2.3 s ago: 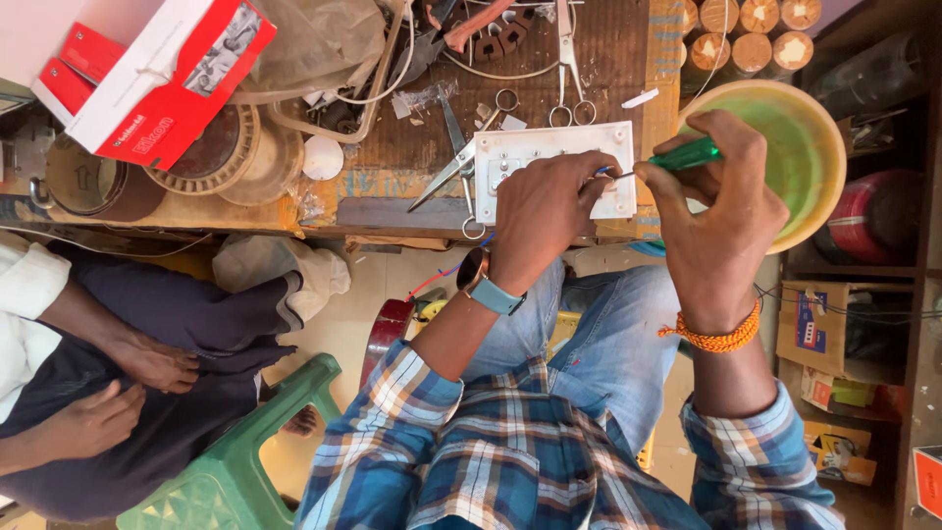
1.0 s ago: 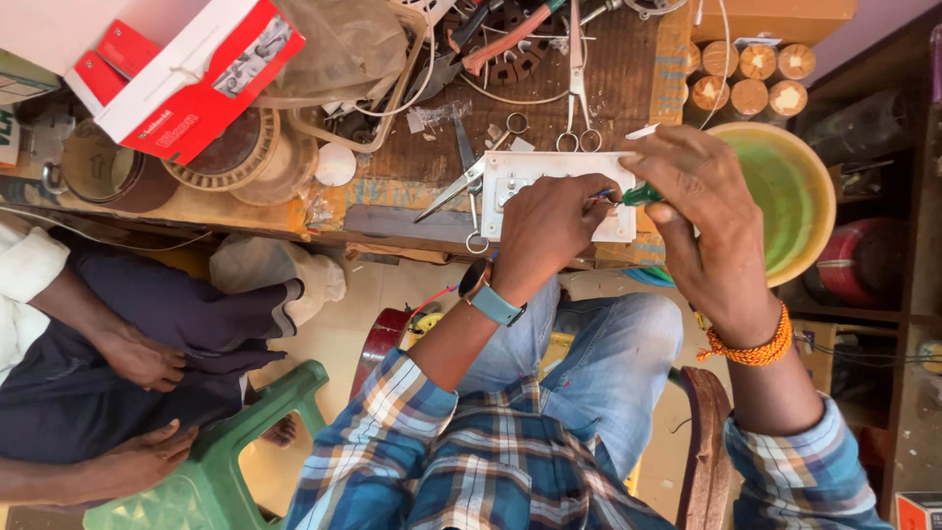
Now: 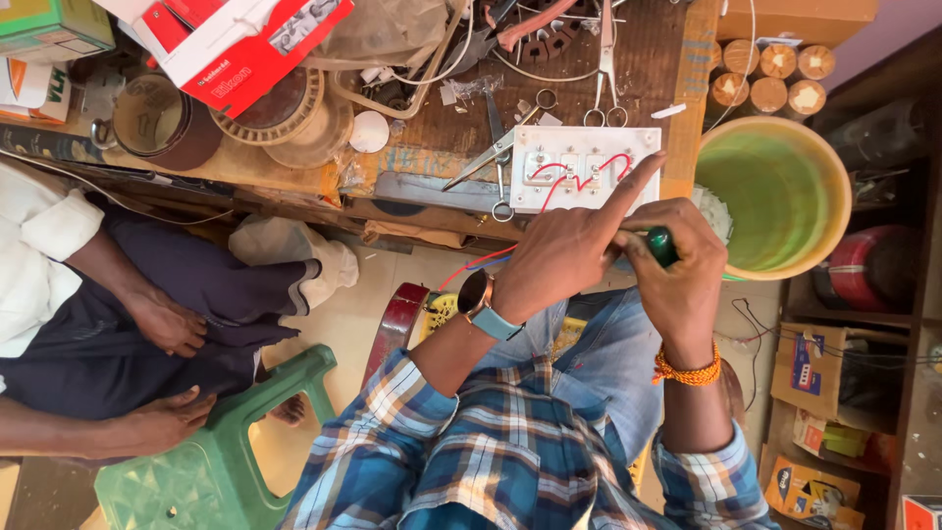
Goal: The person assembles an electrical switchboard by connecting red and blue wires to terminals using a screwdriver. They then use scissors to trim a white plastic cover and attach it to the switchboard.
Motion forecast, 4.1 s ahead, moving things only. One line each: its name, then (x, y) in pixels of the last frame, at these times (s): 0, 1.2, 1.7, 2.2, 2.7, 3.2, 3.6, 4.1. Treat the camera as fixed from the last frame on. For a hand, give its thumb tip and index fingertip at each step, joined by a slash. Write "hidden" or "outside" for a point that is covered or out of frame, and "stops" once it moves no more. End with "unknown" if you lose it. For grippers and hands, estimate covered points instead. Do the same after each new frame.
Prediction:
green-handled screwdriver: (661, 244) (675, 256) (660, 257) (678, 257) (677, 268) (703, 271) (715, 283) (721, 306)
short blue wire: hidden (622, 235) (620, 235) (605, 251) (614, 228) (606, 167) stops
long blue wire: (486, 259) hidden hidden (545, 321) (490, 274) (493, 249) hidden hidden
left hand: (614, 248)/(648, 148) (610, 237)/(611, 239) (610, 241)/(612, 242) (565, 203)/(572, 198) (621, 254)/(618, 245) (620, 198)/(608, 198) (623, 193)/(605, 194) (620, 190)/(605, 191)
right hand: (620, 236)/(630, 225) (637, 239)/(640, 236) (625, 237)/(632, 239) (649, 240)/(649, 240) (643, 250)/(649, 249) (706, 253)/(696, 223) (708, 256)/(696, 264) (716, 275)/(702, 285)

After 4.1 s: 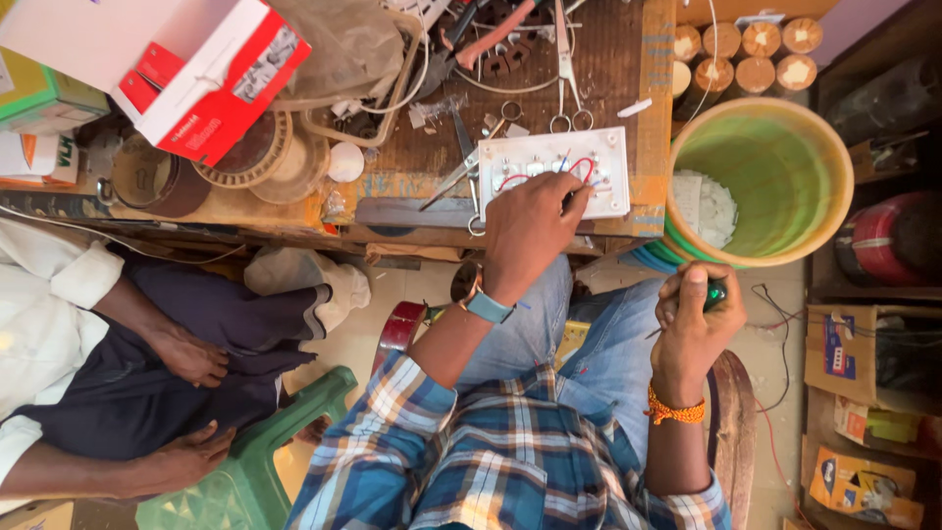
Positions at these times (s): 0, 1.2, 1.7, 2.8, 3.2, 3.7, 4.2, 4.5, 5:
green-handled screwdriver: (706, 297) (597, 377) (750, 284) (669, 146) (644, 143) (641, 140) (641, 146) (633, 146) (640, 137)
left hand: (589, 190)/(575, 191) (604, 182)/(602, 175) (601, 181)/(601, 173) (598, 180)/(599, 174) (596, 183)/(597, 177) stops
right hand: (698, 266)/(686, 278) (591, 390)/(596, 354) (728, 274)/(794, 252) (660, 150)/(680, 108) (644, 153)/(646, 109) (614, 152)/(642, 116) (620, 156)/(636, 118) (619, 160)/(614, 115) (618, 155)/(633, 101)

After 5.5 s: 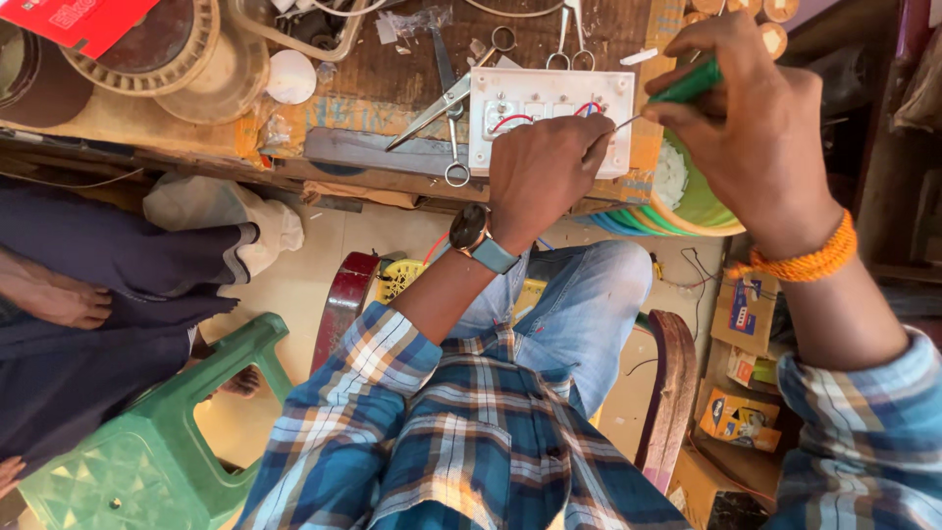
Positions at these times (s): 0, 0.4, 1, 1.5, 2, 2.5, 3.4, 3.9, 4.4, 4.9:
green-handled screwdriver: (681, 90) (667, 86) (677, 222) (631, 144) (690, 116) (632, 106) (619, 126) (614, 130) (636, 129) (634, 140)
short blue wire: (589, 109) (588, 108) (549, 144) (560, 115) (633, 110) (573, 91) (554, 111) (552, 107) (589, 107) (598, 110)
long blue wire: (542, 243) (544, 243) (391, 261) (443, 144) (454, 223) (473, 85) hidden hidden (539, 180) (553, 192)
white switchboard with red wires: (552, 122) (551, 123) (546, 120) (546, 120) (558, 108) (569, 110) (563, 115) stops
left hand: (607, 137)/(606, 133) (606, 135)/(605, 129) (397, 204)/(429, 204) (485, 172)/(484, 157) (517, 118)/(523, 102) (513, 120)/(528, 99) (533, 122)/(530, 106) (531, 111)/(525, 102) (576, 112)/(573, 81) (573, 94)/(583, 93)
right hand: (646, 108)/(679, 43) (631, 103)/(672, 45) (630, 199)/(636, 196) (576, 104)/(586, 116) (649, 90)/(655, 82) (594, 97)/(605, 89) (577, 113)/(584, 104) (570, 117)/(578, 99) (585, 107)/(590, 108) (588, 120)/(604, 103)

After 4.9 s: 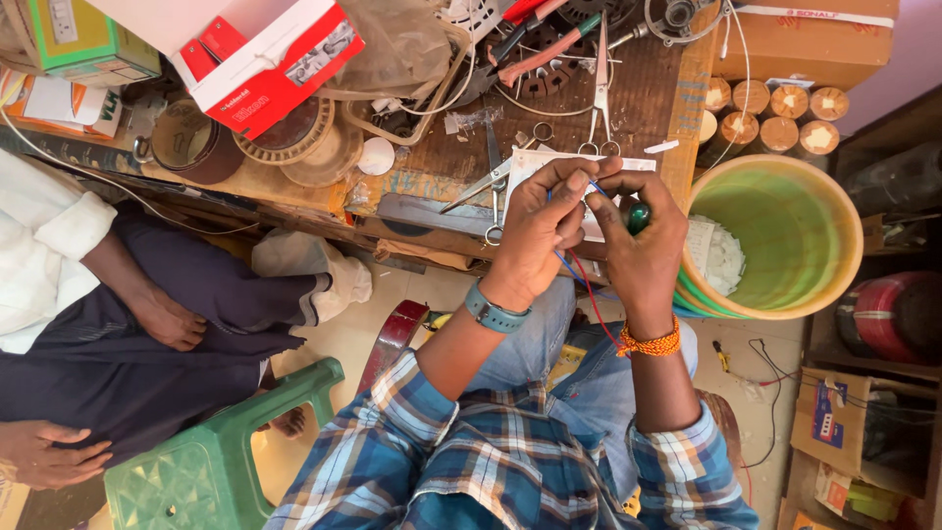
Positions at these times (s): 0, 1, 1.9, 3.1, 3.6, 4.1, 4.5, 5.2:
green-handled screwdriver: (636, 216) (604, 201) (585, 238) (592, 313) (640, 301) (614, 193) (606, 189) (621, 182)
short blue wire: (595, 188) (563, 194) (569, 204) stops
long blue wire: (561, 256) hidden (465, 225) (539, 287) (582, 273) (567, 200) (561, 191) (578, 185)
left hand: (578, 176)/(589, 176) (521, 196)/(524, 177) (479, 237)/(481, 167) (521, 292)/(534, 279) (559, 275)/(537, 209) (551, 244)/(553, 205) (546, 237)/(556, 207) (533, 205)/(530, 174)
right hand: (595, 198)/(608, 185) (579, 199)/(575, 186) (539, 224)/(548, 201) (550, 290)/(554, 280) (582, 268)/(588, 260) (583, 189)/(583, 179) (577, 191)/(575, 181) (592, 189)/(590, 171)

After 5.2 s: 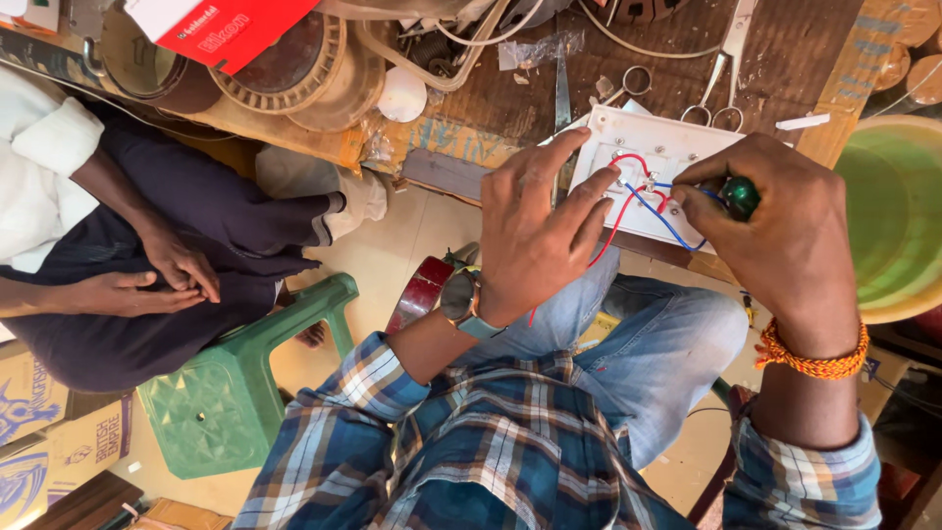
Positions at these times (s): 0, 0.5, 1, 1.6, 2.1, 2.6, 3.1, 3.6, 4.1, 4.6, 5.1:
green-handled screwdriver: (737, 196) (730, 196) (715, 194) (709, 192) (699, 190) (671, 198) (677, 378) (657, 412) (749, 451) (825, 322) (711, 178)
long blue wire: (673, 187) (680, 186) (661, 187) (646, 183) (647, 187) (639, 187) (696, 226) (692, 230) stops
left hand: (606, 206)/(613, 172) (616, 195)/(617, 172) (637, 199)/(615, 179) (606, 190)/(614, 173) (608, 187)/(613, 172) (610, 191)/(614, 165) (625, 191)/(626, 177) (624, 186)/(615, 168) (625, 198)/(624, 177) (617, 192)/(623, 179) (618, 193)/(626, 175)
right hand: (693, 196)/(694, 172) (688, 192)/(691, 181) (674, 195)/(680, 176) (660, 190)/(670, 170) (661, 183)/(667, 173) (667, 198)/(654, 165) (691, 356)/(705, 330) (673, 399)/(720, 389) (758, 455)/(796, 436) (766, 321)/(906, 301) (689, 181)/(738, 167)

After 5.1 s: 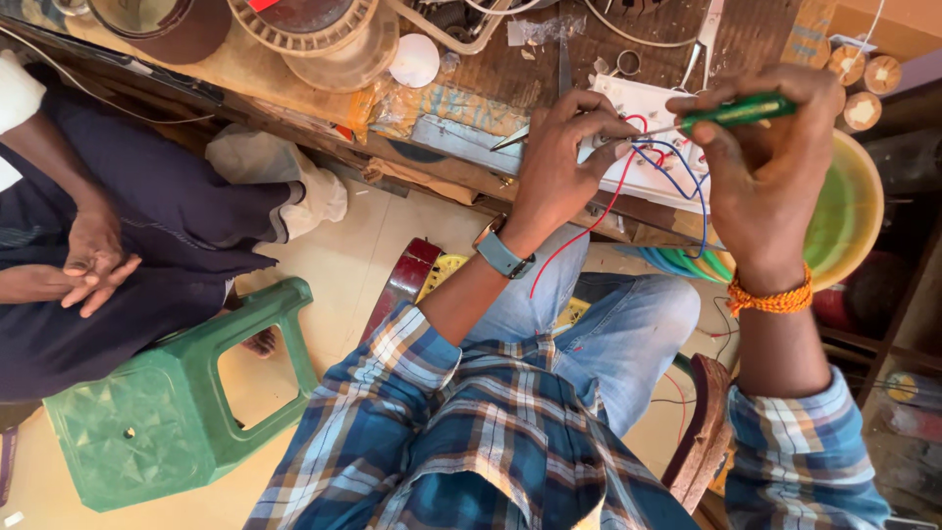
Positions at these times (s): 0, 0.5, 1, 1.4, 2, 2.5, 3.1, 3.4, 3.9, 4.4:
green-handled screwdriver: (724, 115) (696, 101) (684, 111) (722, 83) (683, 103) (671, 108) (676, 99) (665, 62) (651, 12) outside
long blue wire: (696, 181) (691, 184) (691, 182) (693, 180) (692, 179) (692, 181) (689, 185) (690, 180) (690, 180) (731, 253)
left hand: (623, 152)/(632, 134) (624, 155)/(630, 140) (624, 153)/(629, 136) (616, 154)/(631, 135) (615, 151)/(627, 134) (619, 151)/(628, 131) (619, 152)/(625, 136) (614, 162)/(626, 128) (640, 143)/(664, 120) (589, 200)/(636, 167)
right hand: (701, 122)/(752, 99) (690, 123)/(696, 57) (683, 134)/(675, 68) (694, 106)/(734, 41) (672, 127)/(683, 72) (652, 140)/(655, 71) (653, 120)/(678, 54) (724, 15)/(731, 2) (747, 260)/(748, 227) (704, 272)/(745, 254)

